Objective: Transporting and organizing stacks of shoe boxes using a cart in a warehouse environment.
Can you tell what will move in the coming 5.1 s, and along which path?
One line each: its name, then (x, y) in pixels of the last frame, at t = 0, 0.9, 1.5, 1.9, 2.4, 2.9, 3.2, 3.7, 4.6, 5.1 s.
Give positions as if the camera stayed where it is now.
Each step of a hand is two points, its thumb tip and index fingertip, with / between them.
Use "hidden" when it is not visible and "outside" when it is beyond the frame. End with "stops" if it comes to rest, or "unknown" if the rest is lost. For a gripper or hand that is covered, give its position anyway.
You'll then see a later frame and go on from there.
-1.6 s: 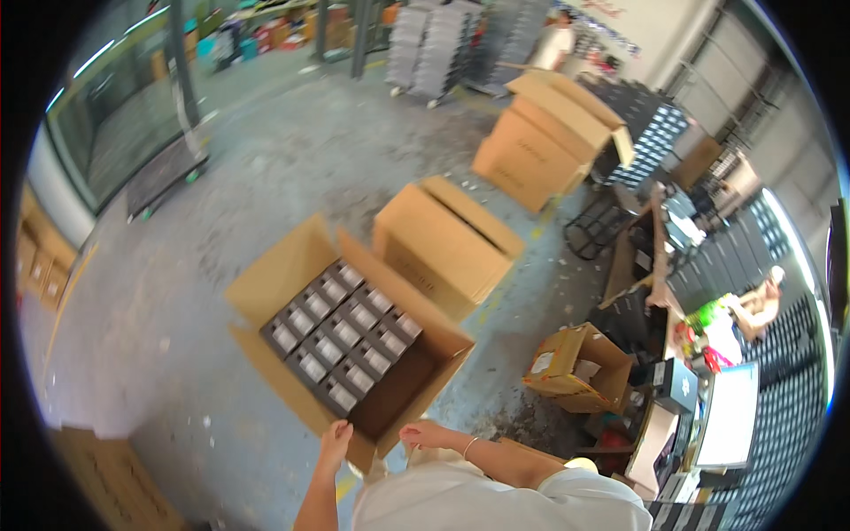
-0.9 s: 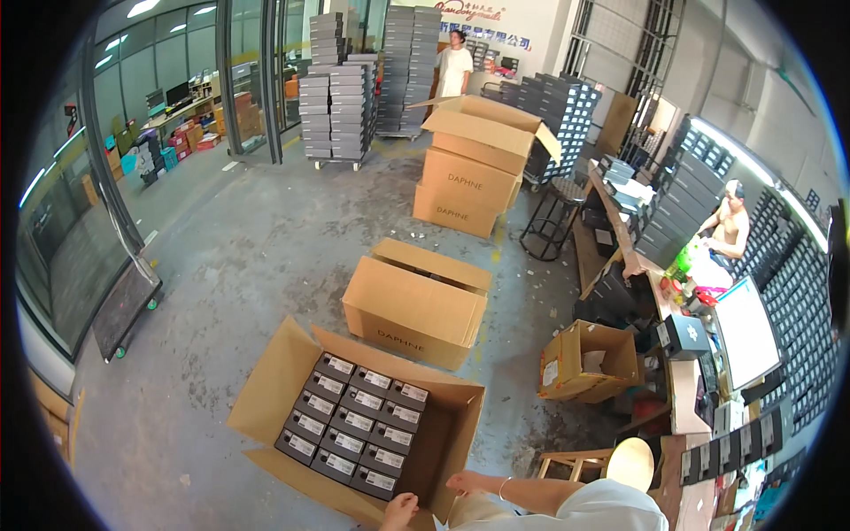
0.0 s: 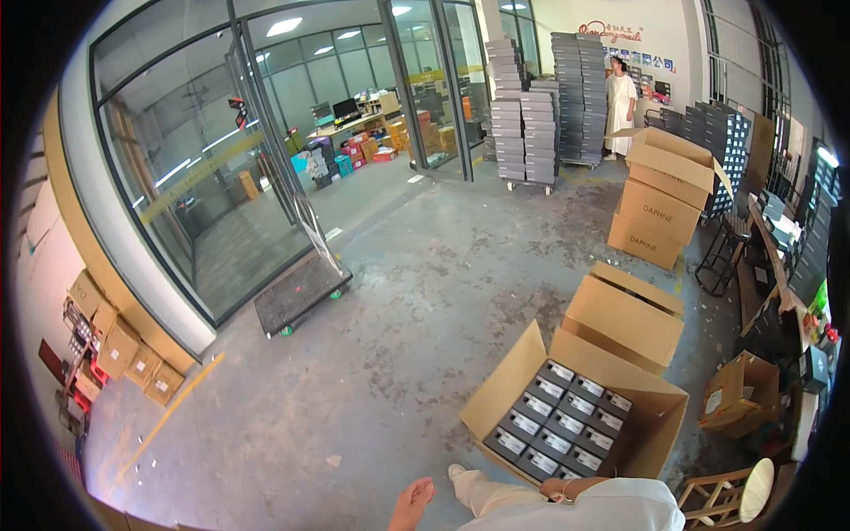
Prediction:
left hand: (429, 488)/(426, 479) (393, 298)/(397, 299) (416, 289)/(413, 293) (496, 208)/(495, 211) (540, 188)/(539, 192) (539, 173)/(539, 174) (575, 141)/(575, 144) (580, 110)/(579, 113) (555, 80)/(552, 84) (556, 77)/(558, 80)
right hand: (539, 498)/(544, 499) (432, 223)/(422, 221) (514, 94)/(509, 90) (544, 91)/(537, 91) (573, 84)/(565, 82) (581, 83)/(574, 83) (588, 91)/(582, 91) (596, 99)/(596, 99) (619, 97)/(620, 101) (616, 107)/(616, 110)

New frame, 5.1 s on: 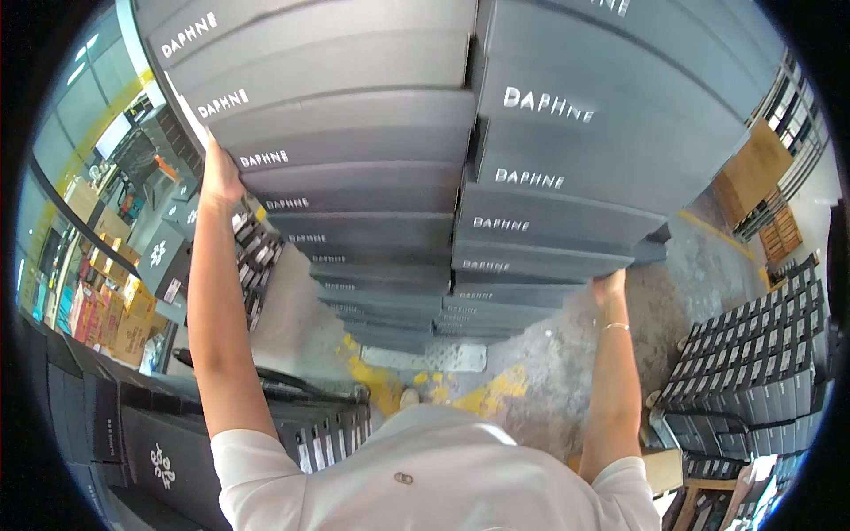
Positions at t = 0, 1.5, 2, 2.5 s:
cart with tall stack of dark gray shoe boxes: (458, 179) (496, 196) (504, 179) (525, 123)
right hand: (615, 250)/(603, 242) (774, 226)/(761, 211) (757, 234)/(760, 222) (710, 220)/(763, 186)

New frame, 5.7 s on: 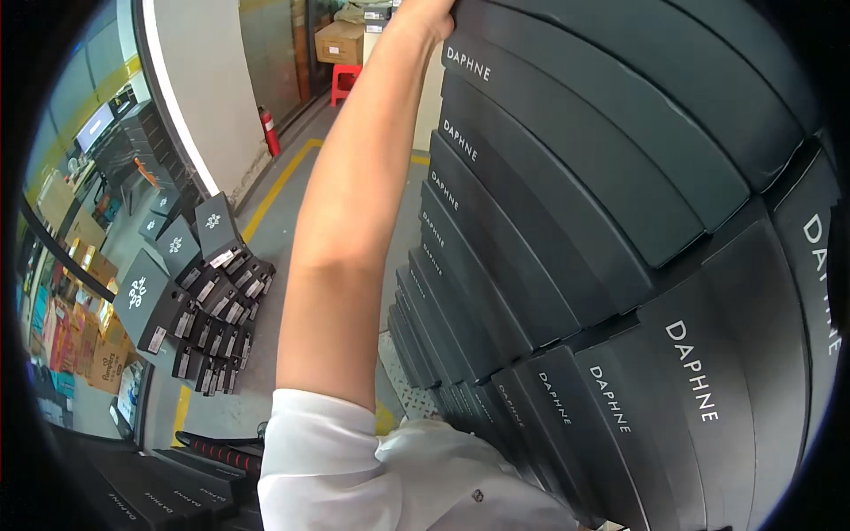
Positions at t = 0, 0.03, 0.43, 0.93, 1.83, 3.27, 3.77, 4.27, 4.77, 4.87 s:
cart with tall stack of dark gray shoe boxes: (598, 285) (598, 291) (598, 295) (602, 270) (586, 259) (545, 154) stops
gray cart stacked with orange shoe boxes: hidden hidden hidden (544, 109) (544, 109) (544, 109) (564, 158) (557, 156) (542, 134) (541, 133)
left hand: outside outside outside outside outside (478, 96)/(476, 95) (498, 85)/(502, 80) (501, 86)/(503, 85) (484, 86)/(488, 82) (478, 86)/(483, 82)

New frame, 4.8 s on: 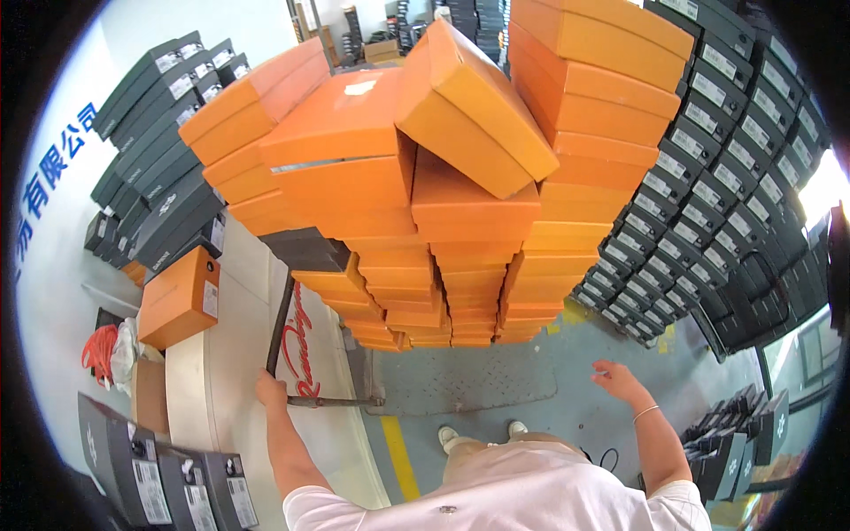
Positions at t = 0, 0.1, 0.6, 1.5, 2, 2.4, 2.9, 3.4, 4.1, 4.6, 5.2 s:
gray cart stacked with orange shoe boxes: (438, 239) (441, 238) (436, 262) (472, 370) (541, 512) outside outside outside outside outside outside
left hand: (279, 383)/(266, 375) (286, 394)/(271, 386) (335, 474)/(315, 468) outside outside outside outside outside unknown
right hand: (593, 381)/(595, 368) (602, 364)/(604, 350) (613, 360)/(609, 346) (616, 395)/(605, 383) (621, 408)/(611, 401) (619, 462)/(605, 457) (632, 455)/(619, 449) (643, 444)/(635, 438) (645, 448)/(636, 441) (633, 409)/(623, 404) (605, 325)/(596, 323)

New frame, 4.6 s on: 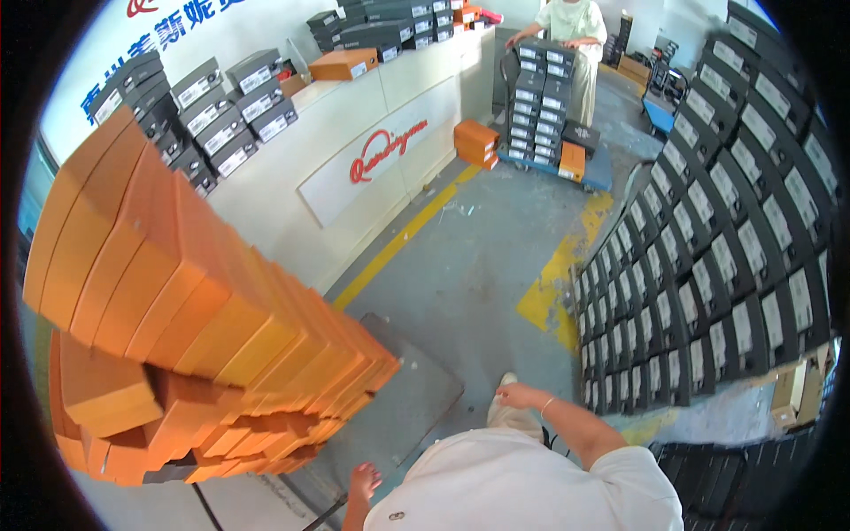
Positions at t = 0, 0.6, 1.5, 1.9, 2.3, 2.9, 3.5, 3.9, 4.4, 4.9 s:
blue cart with short stack of dark shoe boxes: (547, 117) (547, 117) (568, 120) (559, 127) (533, 127) (482, 153) (440, 176) (439, 178) (555, 270) (555, 270)
left hand: (371, 467)/(371, 464) (445, 341)/(440, 342) (418, 268)/(417, 275) (456, 228)/(451, 237) (442, 261)/(436, 267) (485, 194)/(458, 186) (405, 232)/(395, 233) (382, 232)/(368, 234) (435, 184)/(405, 172) (728, 281)/(729, 246)
right hand: (499, 402)/(499, 393) (551, 314)/(550, 311) (541, 96)/(554, 92) (540, 112)/(544, 116) (515, 134)/(519, 139) (450, 174)/(453, 174) (431, 205)/(431, 212) (512, 288)/(512, 294) (550, 348)/(550, 352) (613, 453)/(607, 453)

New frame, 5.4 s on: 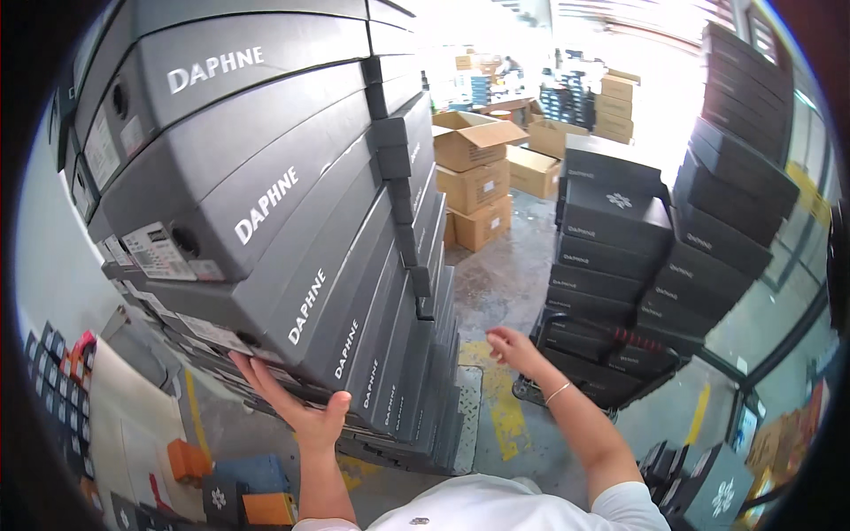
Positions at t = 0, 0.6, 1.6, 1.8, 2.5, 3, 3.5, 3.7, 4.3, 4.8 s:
cart with tall stack of dark gray shoe boxes: (292, 239) (300, 300) (367, 323) (359, 313) (362, 254) (357, 280) (352, 246) (330, 235) (352, 211) (357, 196)
left hand: (340, 400)/(244, 359) (339, 369)/(282, 394) (316, 396)/(287, 412) (308, 381)/(277, 400) (330, 340)/(276, 350) (348, 314)/(312, 330) (297, 271)/(275, 294) (278, 269)/(264, 289) (277, 260)/(261, 274) (272, 260)/(256, 276)
right hand: (490, 338)/(487, 333) (431, 189)/(425, 187) (432, 191)/(426, 183) (435, 192)/(429, 183) (473, 194)/(466, 184) (485, 193)/(480, 187) (445, 187)/(442, 176) (432, 177)/(432, 173) (448, 182)/(457, 171) (457, 184)/(463, 180)

